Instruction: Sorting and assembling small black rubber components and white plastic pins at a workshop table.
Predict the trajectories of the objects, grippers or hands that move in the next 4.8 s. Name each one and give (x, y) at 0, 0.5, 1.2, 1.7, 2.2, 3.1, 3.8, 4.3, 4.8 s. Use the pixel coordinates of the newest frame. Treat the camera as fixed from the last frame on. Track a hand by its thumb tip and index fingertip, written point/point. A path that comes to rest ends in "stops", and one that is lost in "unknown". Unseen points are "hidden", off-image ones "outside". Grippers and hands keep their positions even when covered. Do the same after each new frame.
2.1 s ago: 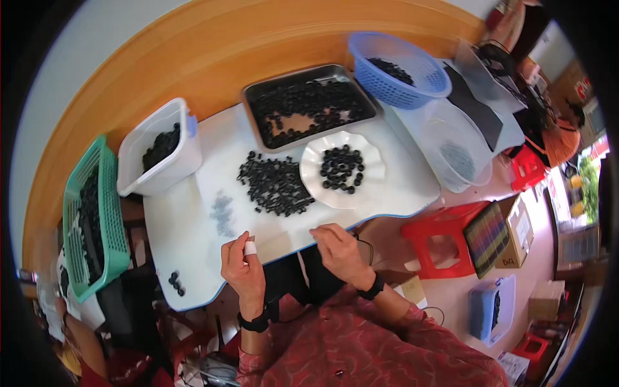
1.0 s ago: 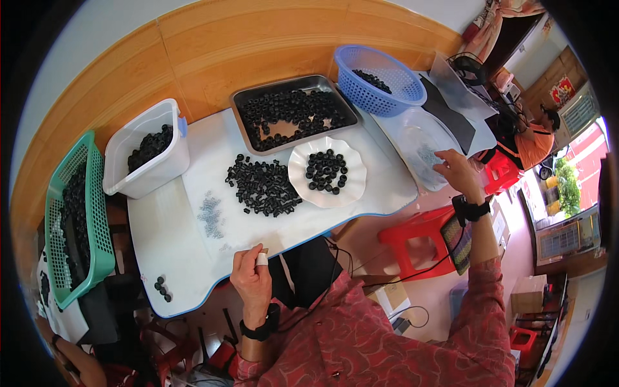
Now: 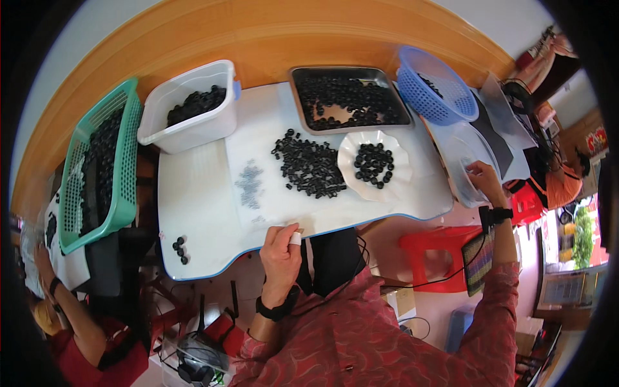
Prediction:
bunch of small metal springs: hidden hidden (476, 174) (489, 154) (282, 192) (264, 183) hidden hidden hidden
left hand: (294, 233)/(295, 224) (296, 233)/(297, 223) (296, 234)/(297, 225) (295, 235)/(297, 224) (296, 235)/(296, 225) (291, 239)/(290, 230) (282, 241)/(282, 231) stops
right hand: (465, 175)/(468, 169) (472, 171)/(472, 167) (478, 170)/(476, 166) (490, 147)/(488, 142) (284, 186)/(277, 179) (267, 178)/(265, 174) (273, 181)/(265, 177) (269, 172)/(264, 169) (270, 177)/(262, 172)

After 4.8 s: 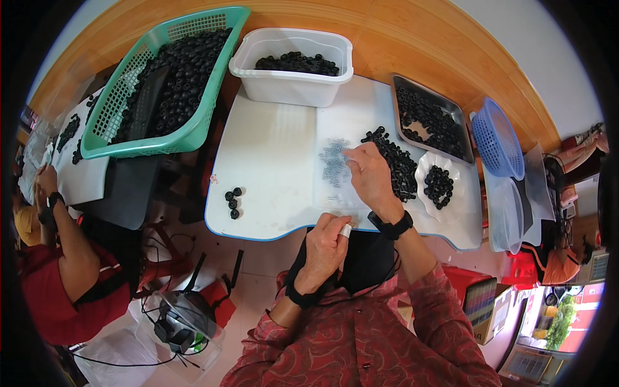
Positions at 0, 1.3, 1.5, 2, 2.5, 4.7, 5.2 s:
left hand: (345, 227)/(349, 217) (330, 205)/(338, 185) (334, 199)/(338, 180) (334, 198)/(338, 182) (335, 196)/(337, 178) (336, 216)/(338, 207) (340, 218)/(346, 214)
right hand: (352, 163)/(345, 155) (365, 195)/(361, 184) (364, 201)/(360, 191) (358, 202)/(352, 182) (356, 202)/(350, 179) (359, 224)/(357, 215) (359, 227)/(354, 218)

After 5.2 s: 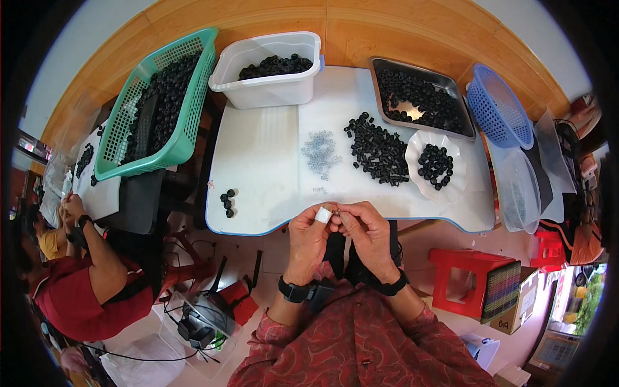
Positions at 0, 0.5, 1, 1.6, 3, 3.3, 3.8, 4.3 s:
small metal spring: (336, 213) (336, 213) (342, 216) hidden (404, 203) (394, 203) (379, 205) (361, 206)
round black cap: hidden hidden hidden hidden (394, 193) (374, 197) (366, 202) (356, 209)
left hand: (326, 208)/(334, 204) (327, 206)/(338, 207) (336, 214)/(340, 209) (397, 194)/(405, 183) (392, 200)/(395, 185) (367, 199)/(372, 187) (358, 204)/(364, 194) (348, 210)/(354, 200)
right hand: (344, 216)/(338, 207) (345, 214)/(344, 209) (348, 216)/(347, 215) (405, 213)/(406, 210) (405, 210)/(407, 207) (396, 206)/(397, 203) (383, 208)/(384, 204) (368, 210)/(367, 204)

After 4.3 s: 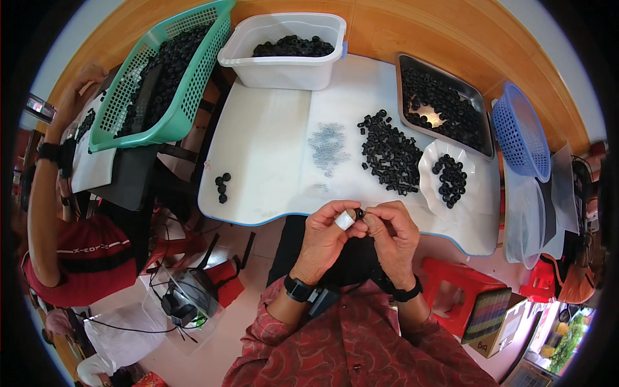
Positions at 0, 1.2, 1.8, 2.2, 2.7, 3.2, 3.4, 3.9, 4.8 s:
round black cap: (358, 214) (346, 224) (341, 221) (344, 221) (335, 218) (333, 218) stops
left hand: (349, 214)/(356, 204) (338, 222)/(346, 214) (335, 219)/(342, 213) (337, 218)/(346, 210) (327, 216)/(337, 208) stops
right hand: (370, 218)/(371, 211) (352, 224)/(353, 223) (357, 218)/(358, 214) (372, 201)/(373, 199) (355, 172)/(355, 164) (352, 172)/(355, 169) (353, 175)/(356, 172) (354, 173)/(354, 169) (369, 174)/(369, 166)

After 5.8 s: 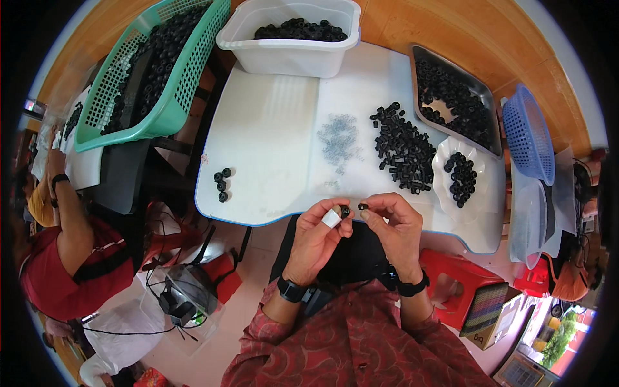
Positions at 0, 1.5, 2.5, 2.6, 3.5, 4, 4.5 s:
left hand: (336, 212)/(346, 201) (336, 211)/(347, 200) (338, 212)/(348, 198) (339, 212)/(348, 199) (333, 221)/(337, 212) (313, 210)/(319, 198) (305, 212)/(318, 192)
right hand: (365, 212)/(369, 203) (360, 216)/(363, 206) (360, 214)/(363, 206) (360, 215)/(363, 207) (349, 223)/(345, 212) (330, 208)/(331, 196) (321, 204)/(323, 185)

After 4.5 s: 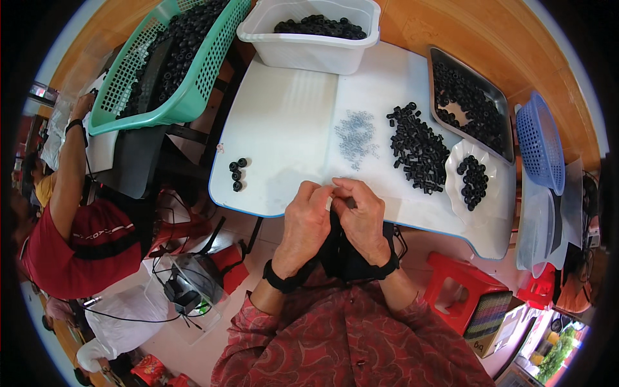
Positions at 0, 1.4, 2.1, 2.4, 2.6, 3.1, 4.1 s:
left hand: (318, 205)/(333, 186) (333, 214)/(340, 205) (330, 221)/(335, 215) (323, 217)/(321, 211) (329, 226)/(325, 215) (336, 219)/(334, 210) (329, 204)/(341, 193)
right hand: (335, 198)/(338, 180) (322, 203)/(310, 206) (324, 209)/(315, 207) (314, 225)/(307, 215) (322, 223)/(316, 213) (319, 220)/(309, 213) (354, 209)/(353, 200)

